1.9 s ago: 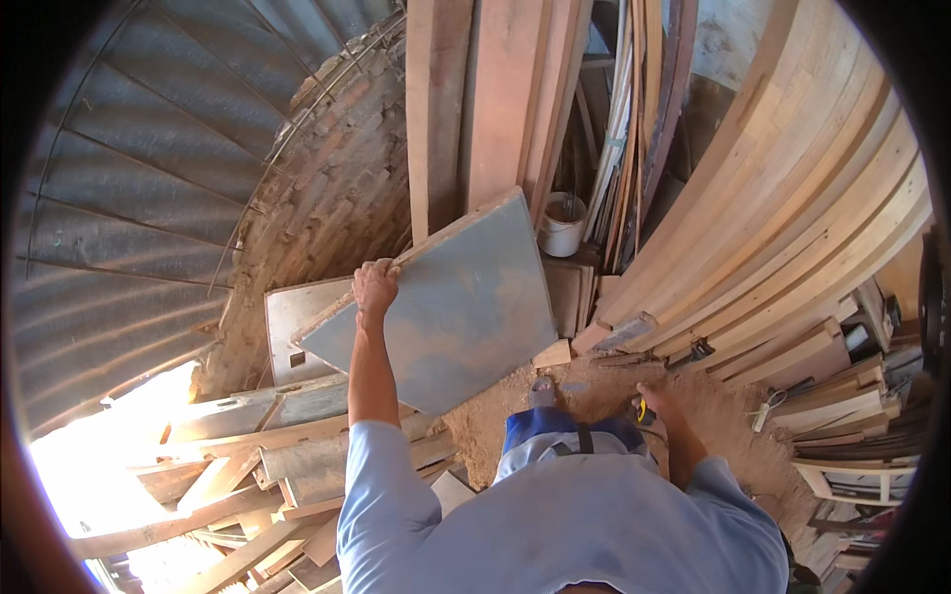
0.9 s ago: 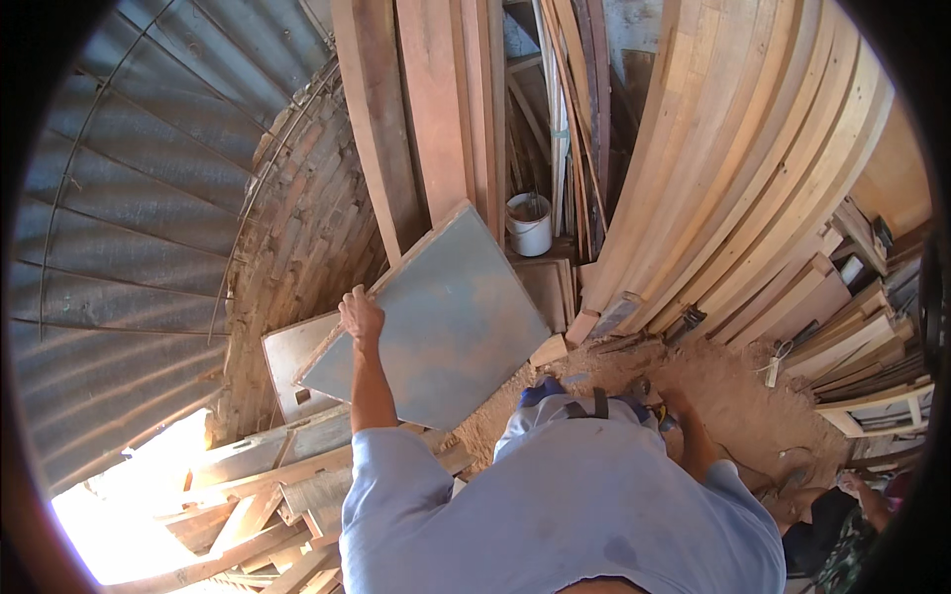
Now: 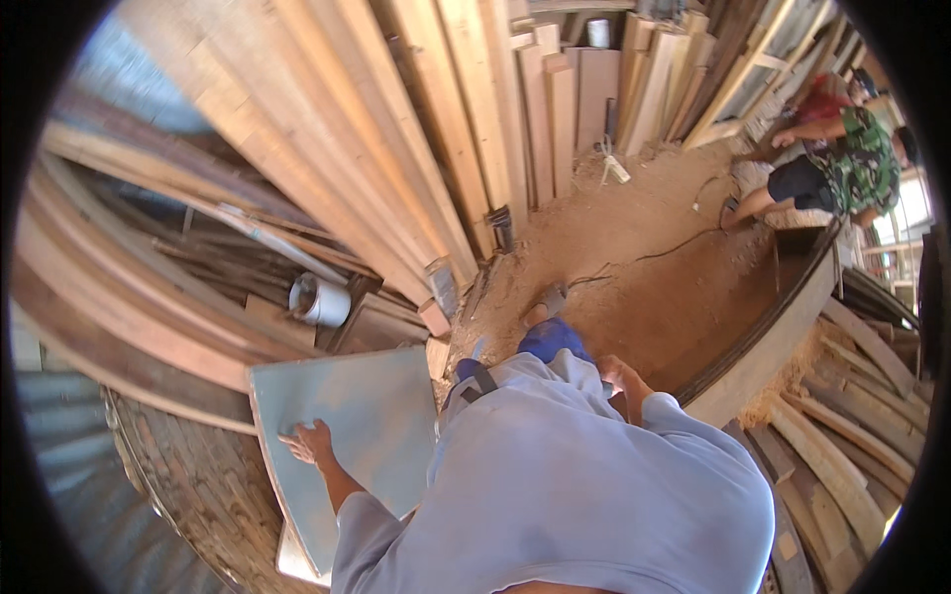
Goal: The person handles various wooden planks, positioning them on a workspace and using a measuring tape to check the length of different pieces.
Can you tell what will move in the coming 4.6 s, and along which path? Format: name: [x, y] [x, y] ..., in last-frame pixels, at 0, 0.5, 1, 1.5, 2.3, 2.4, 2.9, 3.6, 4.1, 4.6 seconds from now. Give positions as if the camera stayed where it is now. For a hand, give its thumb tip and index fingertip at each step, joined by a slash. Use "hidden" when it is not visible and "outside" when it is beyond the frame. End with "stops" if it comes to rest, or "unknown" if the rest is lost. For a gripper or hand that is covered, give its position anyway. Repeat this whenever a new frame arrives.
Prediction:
yellow and black tape measure: [591, 316] [615, 321] [630, 316] [663, 308] hidden hidden hidden hidden hidden [818, 263]
red-handled pliers: hidden hidden hidden [834, 216] [834, 216] [834, 216] [834, 216] [834, 216] [831, 215] [831, 262]
left hand: [315, 421]/[298, 424] [485, 306]/[480, 304] [513, 207]/[511, 210] [626, 163]/[623, 166] [720, 237]/[715, 236] [736, 241]/[730, 240] [811, 222]/[808, 216] [826, 218]/[823, 206] [821, 214]/[817, 208] [819, 254]/[816, 255]
right hand: [590, 371]/[588, 370] [603, 302]/[599, 297] [630, 296]/[625, 293] [667, 300]/[668, 298] [762, 333]/[763, 347] [760, 333]/[763, 347] [784, 297]/[789, 315] [786, 285]/[791, 313] [787, 285]/[791, 310] [824, 266]/[816, 267]

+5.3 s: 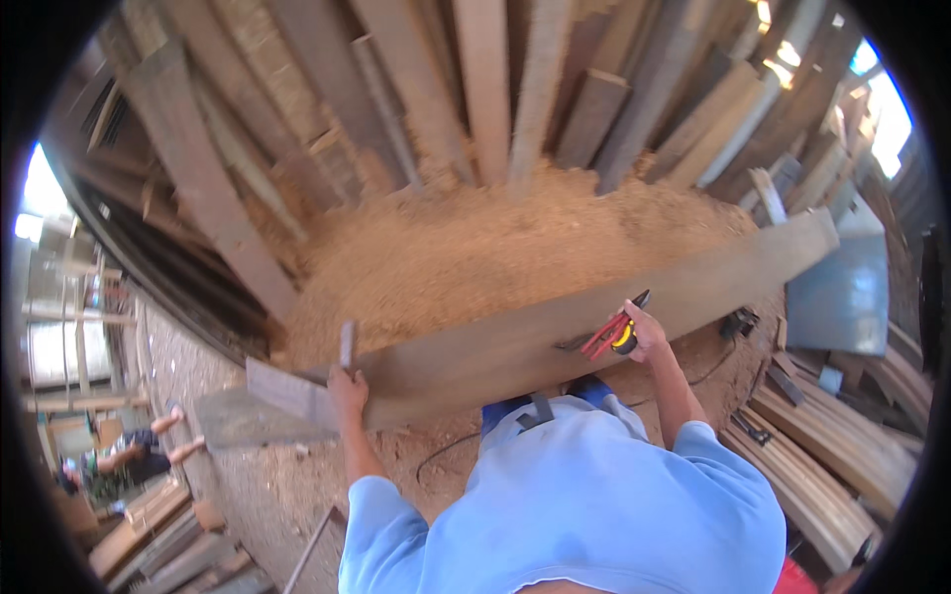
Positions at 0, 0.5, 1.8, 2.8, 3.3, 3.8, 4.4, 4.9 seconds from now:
yellow and black tape measure: [624, 340] hidden hidden [644, 306] [740, 305] [756, 337] [764, 331] [768, 264]
red-handled pliers: [614, 325] [657, 300] [702, 346] [745, 323] [774, 313] [776, 354] [781, 349] [785, 262]
T-shaped wooden jig: [302, 392] [429, 300] [716, 273] [786, 281] [786, 281] [759, 280] [747, 278] [777, 255]
left hand: [359, 375]/[345, 371] [455, 311]/[433, 305] [649, 265]/[650, 257] [644, 315]/[648, 292] [738, 295]/[731, 308] [683, 294]/[700, 274] [671, 313]/[679, 297] [725, 299]/[715, 294]
right hand: [627, 301]/[621, 312] [659, 281]/[664, 292] [686, 322]/[682, 324] [727, 322]/[721, 329] [746, 309]/[738, 308] [762, 335]/[753, 339] [771, 332]/[759, 335] [767, 264]/[767, 274]

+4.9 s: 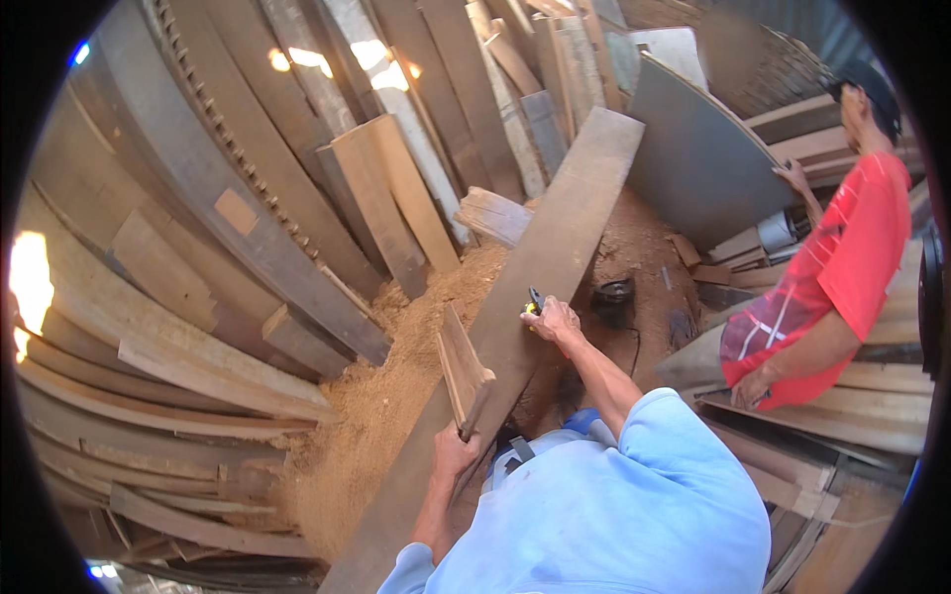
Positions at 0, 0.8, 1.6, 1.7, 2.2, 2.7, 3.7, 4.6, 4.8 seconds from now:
yellow and black tape measure: [532, 309] [514, 329] [556, 287] [558, 290] [555, 289] [555, 305] [558, 413] [589, 388] [582, 386]
red-handled pliers: [538, 301] hidden [574, 293] [577, 299] [581, 305] [582, 338] [580, 429] [592, 375] [591, 384]
T-shaped wooden jig: [465, 374] [477, 322] [486, 326] [482, 327] [482, 338] [451, 316] [593, 416] [626, 365] [620, 366]
left hand: [475, 432]/[467, 431] [499, 377]/[491, 386] [512, 399]/[503, 387] [509, 404]/[500, 392] [514, 418]/[505, 407] [489, 366]/[488, 372] [498, 440]/[490, 423] [432, 435]/[405, 420] [435, 431]/[403, 419]
right hand: [524, 318]/[546, 312] [522, 344]/[529, 311] [561, 300]/[570, 273] [561, 303]/[573, 277] [554, 302]/[560, 277] [565, 314]/[549, 310] [557, 434]/[566, 403] [600, 393]/[601, 384] [599, 399]/[601, 388]

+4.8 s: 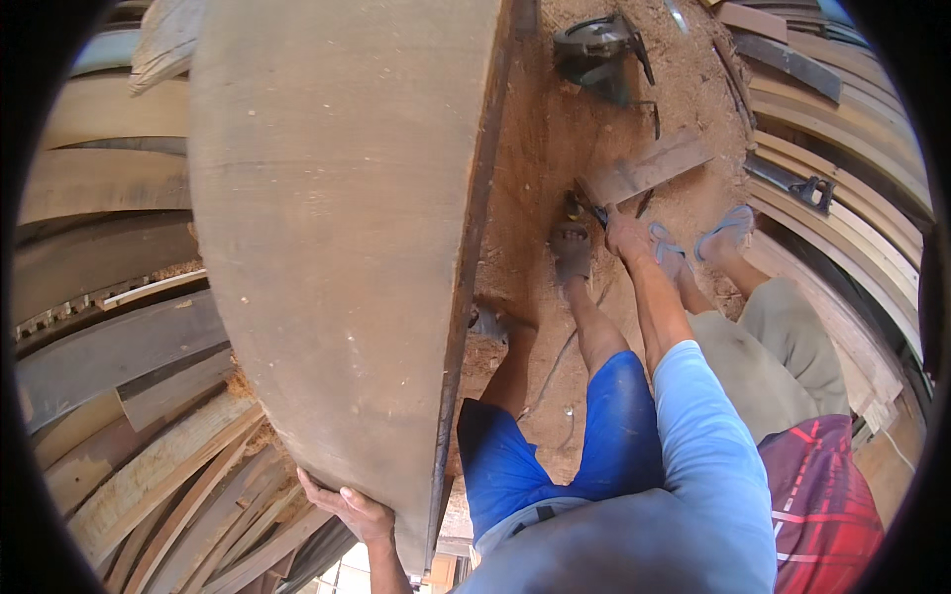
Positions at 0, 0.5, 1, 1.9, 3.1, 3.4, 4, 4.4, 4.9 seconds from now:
yellow and black tape measure: [582, 216] [551, 211] [551, 211] hidden hidden hidden hidden hidden hidden
long gray-brown plank: [334, 260] [334, 260] [334, 260] [416, 463] [324, 550] [305, 527] [301, 571] outside outside
left hand: [346, 487]/[300, 470] [352, 478]/[307, 464] [369, 450]/[318, 444] [431, 513]/[430, 496] [358, 579]/[335, 563] [348, 588]/[322, 571] outside/[326, 586] [354, 593]/[335, 588] outside
right hand: [616, 236]/[613, 213] [623, 237]/[623, 214] [544, 295]/[553, 248] [356, 467]/[338, 424] outside outside outside outside outside

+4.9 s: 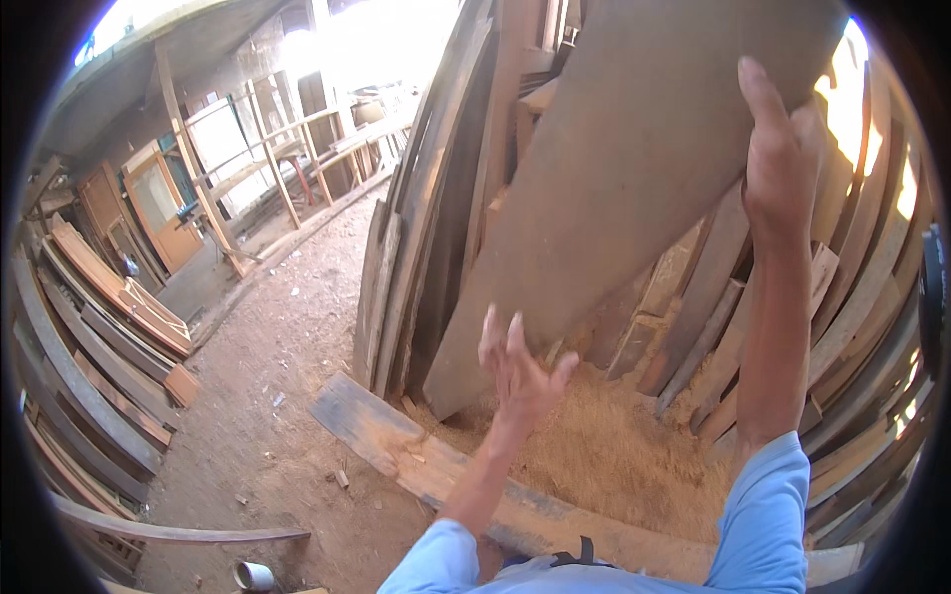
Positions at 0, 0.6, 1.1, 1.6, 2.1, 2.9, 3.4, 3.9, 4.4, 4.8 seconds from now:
long gray-brown plank: [632, 156] [443, 163] [442, 158] [455, 197] [446, 241] stops
left hand: [561, 354]/[515, 319] [442, 210]/[421, 175] [439, 176]/[424, 157] [453, 225]/[440, 216] [459, 442]/[444, 422] [511, 590]/[497, 584] [482, 584]/[481, 583] outside [428, 582]/[429, 581] outside
right hand: [749, 68]/[741, 60] [655, 315]/[662, 288] [665, 502]/[670, 500] [669, 552]/[668, 551] [619, 515]/[621, 521] [585, 529]/[585, 509] [565, 538]/[573, 508] [551, 538]/[562, 503] [485, 525]/[509, 486] [489, 527]/[505, 497]

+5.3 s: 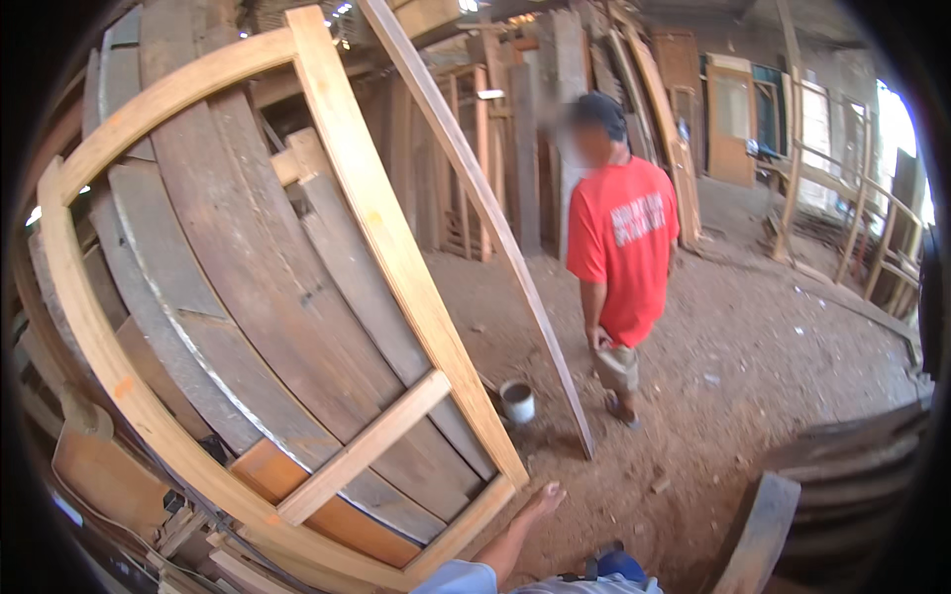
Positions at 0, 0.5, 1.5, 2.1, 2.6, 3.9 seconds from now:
long reddish-brown plank with white marks: [490, 215] [490, 215] [440, 187] [494, 181] [556, 179] [633, 177]
left hand: [567, 489]/[558, 481] [504, 267]/[476, 256] [466, 196]/[459, 179] [491, 169]/[483, 159] [539, 144]/[549, 140] [594, 109]/[613, 103]
right hand: outside/[686, 593] [659, 453]/[660, 455] [537, 262]/[530, 267] [571, 271]/[570, 286] [595, 290]/[601, 294] [639, 316]/[645, 330]

